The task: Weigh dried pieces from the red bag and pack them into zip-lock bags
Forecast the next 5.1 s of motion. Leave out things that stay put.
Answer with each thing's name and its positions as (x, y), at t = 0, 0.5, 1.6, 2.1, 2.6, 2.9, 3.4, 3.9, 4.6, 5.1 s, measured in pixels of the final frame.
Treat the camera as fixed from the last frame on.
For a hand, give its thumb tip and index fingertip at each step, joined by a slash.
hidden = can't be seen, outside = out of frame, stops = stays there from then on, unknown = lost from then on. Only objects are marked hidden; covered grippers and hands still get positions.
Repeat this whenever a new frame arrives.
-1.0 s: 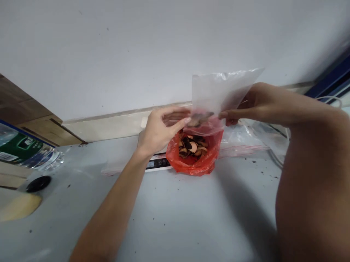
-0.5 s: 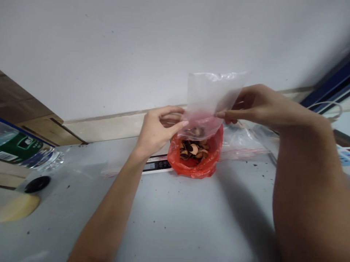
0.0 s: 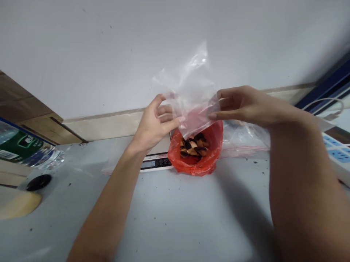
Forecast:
clear zip-lock bag with red seal: (189, 96) (173, 100) (99, 155) (111, 158) (115, 161) stops
clear zip-lock bag with dark dried pieces: (240, 135) (240, 135) (240, 135) (240, 135) (240, 135) (240, 135) (245, 131) (220, 116) (167, 133) (164, 139)
left hand: (189, 117)/(177, 100) (165, 101)/(157, 102) unknown
right hand: (205, 119)/(210, 117) (187, 113)/(191, 110) (122, 148)/(119, 155) (124, 170)/(124, 175) (148, 150)/(143, 156) (213, 104)/(209, 105) (232, 119)/(236, 116) (191, 110)/(201, 118) (173, 130)/(189, 132) (165, 135)/(178, 136)

